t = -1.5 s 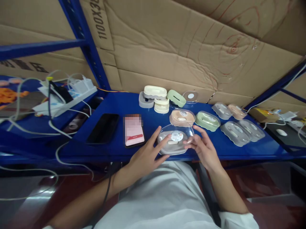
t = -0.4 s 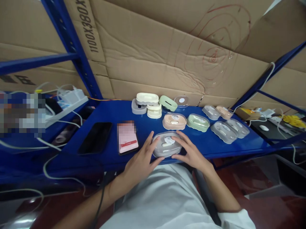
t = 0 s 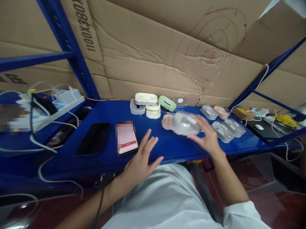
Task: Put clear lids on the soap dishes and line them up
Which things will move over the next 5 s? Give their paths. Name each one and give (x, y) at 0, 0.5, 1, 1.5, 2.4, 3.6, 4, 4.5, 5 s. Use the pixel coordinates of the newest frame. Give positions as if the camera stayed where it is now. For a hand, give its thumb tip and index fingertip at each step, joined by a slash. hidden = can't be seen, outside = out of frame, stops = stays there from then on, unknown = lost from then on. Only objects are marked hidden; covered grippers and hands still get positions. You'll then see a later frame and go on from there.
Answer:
gray soap dish: (185, 125) (191, 113) (187, 110) stops
clear plastic lid: (185, 122) (192, 111) (188, 109) stops
green slotted soap tray: (167, 103) (167, 103) (164, 100) (161, 148) (162, 146) (165, 141) (162, 141) (161, 144) (162, 142)
cream soap dish base: (146, 98) (146, 98) (146, 98) (146, 98) (144, 98) (165, 146) (163, 143) stops
left hand: (159, 156)/(158, 138) (159, 159)/(163, 149) (159, 159)/(162, 144) (160, 158)/(166, 154) (160, 158)/(165, 155) (161, 155)/(165, 147) (162, 157)/(163, 151) stops
right hand: (188, 135)/(193, 117) (196, 111)/(195, 106) (171, 107)/(169, 104) (173, 150)/(166, 146) (151, 104)/(148, 100) (175, 149)/(172, 142) (173, 154)/(167, 147) (184, 103)/(184, 95) (183, 99)/(181, 95)

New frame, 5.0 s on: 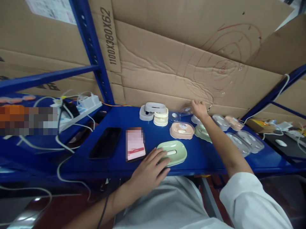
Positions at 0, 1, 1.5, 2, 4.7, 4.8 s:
green slotted soap tray: (172, 153) (174, 158) (175, 156) (193, 113) (186, 117) (186, 117)
clear plastic lid: (188, 109) (175, 154) (175, 154) (193, 110) (186, 115) (186, 115)
left hand: (168, 169)/(171, 162) (170, 172)/(171, 153) (169, 170)/(168, 151) (167, 167)/(170, 153) (168, 171)/(170, 166) (168, 171)/(170, 165)
right hand: (192, 107)/(191, 103) (181, 170)/(174, 160) (178, 172)/(174, 152) (192, 117)/(194, 107) (185, 118)/(186, 115) unknown

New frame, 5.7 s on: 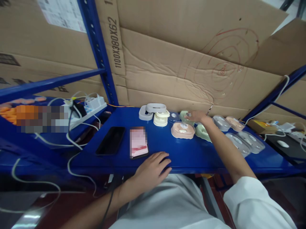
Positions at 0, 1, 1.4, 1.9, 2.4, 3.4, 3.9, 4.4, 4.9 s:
cream soap dish base: (162, 115) (174, 157) (174, 159) (174, 162) (172, 161) (173, 154) (176, 156) hidden hidden
gray slotted soap tray: (156, 107) (156, 107) (159, 109) (175, 151) (172, 150) (171, 151) (174, 155) stops
clear plastic lid: (174, 116) (174, 116) (174, 116) (174, 116) (174, 116) (173, 116) (179, 145) (176, 152) (176, 151)
left hand: (169, 168)/(171, 162) (165, 164)/(173, 153) (173, 175)/(175, 156) (170, 167)/(173, 150) (171, 166)/(169, 155) (169, 164)/(170, 156) (169, 167)/(165, 140) (169, 168)/(170, 151) (169, 166)/(171, 150)
right hand: (184, 115)/(189, 112) (187, 155)/(182, 157) (166, 113)/(162, 110) (183, 162)/(175, 155) (178, 167)/(169, 158) (166, 121)/(173, 112) (188, 156)/(186, 142) (183, 168)/(178, 152) (182, 165)/(179, 148)

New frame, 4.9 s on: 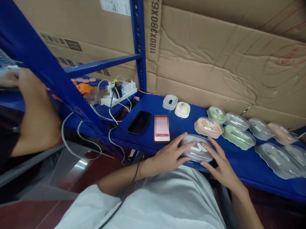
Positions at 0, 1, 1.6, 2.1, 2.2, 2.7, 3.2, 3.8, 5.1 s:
gray slotted soap tray: (197, 149) (195, 146) (195, 145) (189, 146) (189, 145) (188, 136) (180, 119) stops
clear plastic lid: (198, 146) (197, 144) (197, 143) (189, 143) (188, 142) (189, 133) (181, 117) stops
gray slotted soap tray: (170, 102) (170, 102) (173, 103) (202, 141) (202, 140) (215, 140) (206, 143) (196, 140) (192, 141)
cream soap dish base: (183, 110) (186, 110) (188, 110) (189, 110) (189, 110) (189, 110) (189, 110) hidden (207, 144)
clear plastic lid: (183, 108) (186, 108) (188, 108) (189, 108) (189, 108) (189, 108) (189, 108) hidden (223, 143)
left hand: (188, 159)/(194, 144) (185, 157)/(194, 146) (186, 157)/(194, 146) (184, 152)/(192, 144) (183, 151)/(191, 143) (184, 143)/(188, 136) (199, 153)/(205, 141) (189, 158)/(197, 150) (190, 155)/(195, 146)
right hand: (202, 162)/(202, 144) (180, 115)/(182, 104) (176, 111)/(173, 107) (214, 158)/(209, 149) (214, 159)/(209, 151) (218, 156)/(221, 152) (218, 159)/(214, 144) unknown

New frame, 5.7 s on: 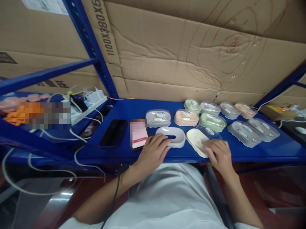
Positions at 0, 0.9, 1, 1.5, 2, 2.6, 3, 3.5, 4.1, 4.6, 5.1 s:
gray slotted soap tray: (158, 119) (158, 119) (158, 119) (158, 119) (158, 119) (158, 119) (158, 119) (158, 119) (151, 104) (148, 103) (150, 107)
clear plastic lid: (158, 116) (158, 116) (158, 116) (158, 116) (158, 116) (158, 116) (158, 116) (158, 116) (152, 102) (149, 102) (150, 106)
gray slotted soap tray: (171, 137) (172, 137) (172, 138) (175, 139) (177, 142) (177, 142) (181, 137) (166, 120) (164, 117) (163, 116) (166, 115)
cream soap dish base: (199, 142) (174, 145) (174, 146) (175, 142) (177, 143) hidden hidden hidden hidden hidden hidden
clear plastic lid: (209, 134) (209, 134) (209, 134) (209, 134) (200, 133) (177, 138) (180, 134) (169, 117) (163, 104) (160, 98) (163, 94)
left hand: (169, 148)/(173, 142) (171, 152)/(178, 146) (171, 152)/(177, 145) (172, 153)/(176, 146) (169, 152)/(173, 147) (170, 151)/(174, 138) (168, 148)/(174, 137) (164, 134)/(167, 122) (156, 113)/(157, 106) (142, 102)/(143, 95) (147, 110)/(146, 105)
right hand: (205, 146)/(202, 142) (183, 149)/(177, 138) (184, 149)/(177, 137) (183, 150)/(178, 141) (200, 139)/(201, 131) (181, 152)/(179, 138) (186, 147)/(183, 134) (170, 124)/(168, 114) (169, 123)/(167, 114) (169, 123)/(167, 113) (172, 121)/(171, 111)

